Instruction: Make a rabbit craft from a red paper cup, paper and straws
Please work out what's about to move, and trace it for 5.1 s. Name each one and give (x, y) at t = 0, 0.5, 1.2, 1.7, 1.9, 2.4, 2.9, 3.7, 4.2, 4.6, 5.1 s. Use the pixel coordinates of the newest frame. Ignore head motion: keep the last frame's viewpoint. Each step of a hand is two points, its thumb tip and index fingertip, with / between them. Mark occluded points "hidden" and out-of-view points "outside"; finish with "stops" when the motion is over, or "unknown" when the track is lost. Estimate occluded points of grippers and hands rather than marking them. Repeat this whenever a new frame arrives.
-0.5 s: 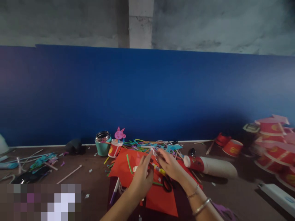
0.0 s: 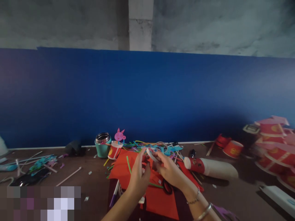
white tape roll: (153, 156) (153, 157) (153, 156) (154, 157) (153, 157) (164, 159) (180, 171) stops
small red paper circle: hidden hidden hidden hidden hidden (141, 157) (148, 159) (149, 158) (147, 160) (148, 160) (146, 158)
left hand: (147, 164)/(147, 150) (148, 166)/(152, 152) (149, 167)/(154, 163) (148, 163)/(151, 168) (147, 163)/(151, 167) (142, 154)/(144, 155) (147, 156)/(151, 158) (148, 156)/(150, 156) (146, 159)/(148, 161) (146, 161)/(149, 162) (146, 159)/(147, 160)
right hand: (154, 162)/(148, 156) (153, 162)/(146, 157) (153, 162)/(150, 167) (152, 163)/(146, 167) (152, 162)/(147, 168) (164, 161)/(160, 163) (154, 155)/(153, 158) (152, 158)/(153, 149) (153, 158)/(152, 160) (152, 160)/(151, 160) (149, 158)/(149, 153)

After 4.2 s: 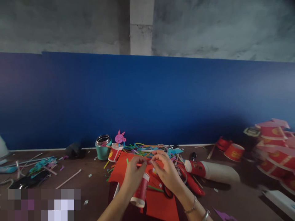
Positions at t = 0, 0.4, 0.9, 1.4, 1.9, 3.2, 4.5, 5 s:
small red paper circle: (147, 163) (149, 162) (147, 161) (149, 164) (151, 162) (146, 161) hidden (138, 164)
left hand: (146, 162)/(148, 164) (147, 163)/(149, 165) (146, 162)/(147, 163) (150, 163)/(150, 167) (151, 164)/(150, 168) (145, 162)/(147, 166) (126, 157)/(125, 158) (137, 166)/(137, 172)
right hand: (153, 160)/(152, 163) (153, 162)/(151, 163) (149, 161)/(150, 156) (151, 159)/(151, 168) (153, 157)/(153, 165) (160, 163)/(159, 164) (149, 166)/(149, 164) (145, 169)/(145, 167)

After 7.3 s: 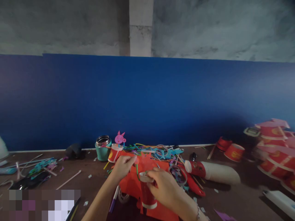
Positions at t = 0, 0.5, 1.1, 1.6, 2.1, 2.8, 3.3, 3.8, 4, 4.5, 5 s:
red paper cup with rabbit head and green straws: (148, 191) (151, 199) (151, 204) (152, 204) (147, 169) (145, 168) (143, 168) (146, 169) (148, 171) (148, 173) (145, 169)
small red paper circle: (136, 160) (123, 180) (123, 184) (123, 187) (128, 153) (124, 148) (127, 146) (135, 151) (140, 151) (130, 153) (123, 154)
left hand: (137, 156)/(134, 168) (132, 163)/(136, 153) (137, 176)/(143, 159) (130, 151)/(129, 148) (148, 168)/(151, 155) (144, 165)/(149, 155) (144, 173)/(148, 159) (151, 182)/(152, 171) (154, 184)/(155, 168) (152, 181)/(154, 163) (147, 171)/(151, 157)
right hand: (151, 183)/(146, 185) (154, 189)/(149, 191) (154, 191)/(148, 192) (155, 193)/(149, 193) (153, 168)/(151, 165) (157, 153)/(156, 157) (155, 158)/(155, 163) (154, 163)/(154, 172) (153, 165)/(150, 172) (155, 161)/(148, 161) (157, 157)/(151, 151)

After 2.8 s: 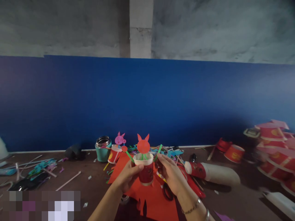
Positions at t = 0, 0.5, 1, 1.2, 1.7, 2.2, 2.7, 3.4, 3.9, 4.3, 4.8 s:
small red paper circle: (124, 149) (127, 147) (135, 152) (140, 152) (130, 154) (123, 155) (121, 156) (126, 155) (123, 153) (124, 151) (124, 150)
left hand: (144, 166)/(149, 156) (144, 174)/(148, 160) (151, 183)/(151, 172) (154, 185)/(155, 169) (152, 182)/(154, 164) (147, 172)/(151, 159) (147, 168)/(150, 158) (150, 174)/(150, 159) (147, 168)/(150, 158) (146, 170)/(150, 162) (145, 170)/(150, 161)
right hand: (157, 154)/(156, 158) (155, 159)/(154, 164) (154, 165)/(154, 173) (153, 166)/(150, 173) (155, 162)/(148, 162) (157, 158)/(151, 152) (155, 162)/(154, 167) (160, 169)/(153, 161) (158, 164)/(155, 164) (158, 166)/(153, 163) (157, 167)/(153, 161)

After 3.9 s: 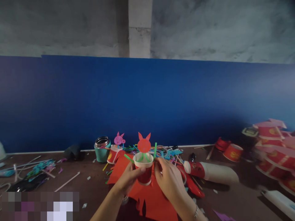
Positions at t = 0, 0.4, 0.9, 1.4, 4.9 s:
red paper cup with rabbit head and green straws: (144, 169) (143, 170) (144, 171) (144, 171) (147, 177)
small red paper circle: (122, 153) (123, 151) (123, 150) (123, 151) (126, 168)
left hand: (146, 168)/(149, 158) (145, 170)/(149, 162) (145, 170)/(149, 161) (145, 171)/(150, 163) (136, 195)/(138, 197)
right hand: (157, 164)/(154, 164) (157, 166)/(152, 162) (157, 166)/(152, 161) (157, 165)/(155, 169) (175, 181)/(171, 178)

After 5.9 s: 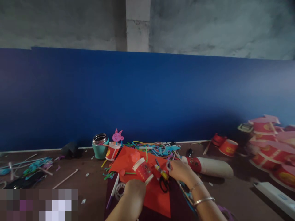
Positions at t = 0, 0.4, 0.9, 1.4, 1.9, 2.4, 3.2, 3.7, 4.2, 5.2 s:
white tape roll: (169, 167) (165, 155) (152, 156) (148, 158) (148, 158) (148, 159) (172, 163) hidden hidden hidden
small red paper circle: hidden hidden (144, 164) hidden hidden hidden (135, 163) (141, 166) (137, 165) (145, 159)
right hand: (173, 171)/(171, 169) (166, 156)/(165, 158) (152, 159)/(151, 160) (148, 163)/(147, 163) (150, 163)/(148, 166) (150, 163)/(150, 168) (172, 161)/(169, 164) (150, 157)/(151, 161) (150, 163)/(149, 166) (147, 169)/(144, 164)

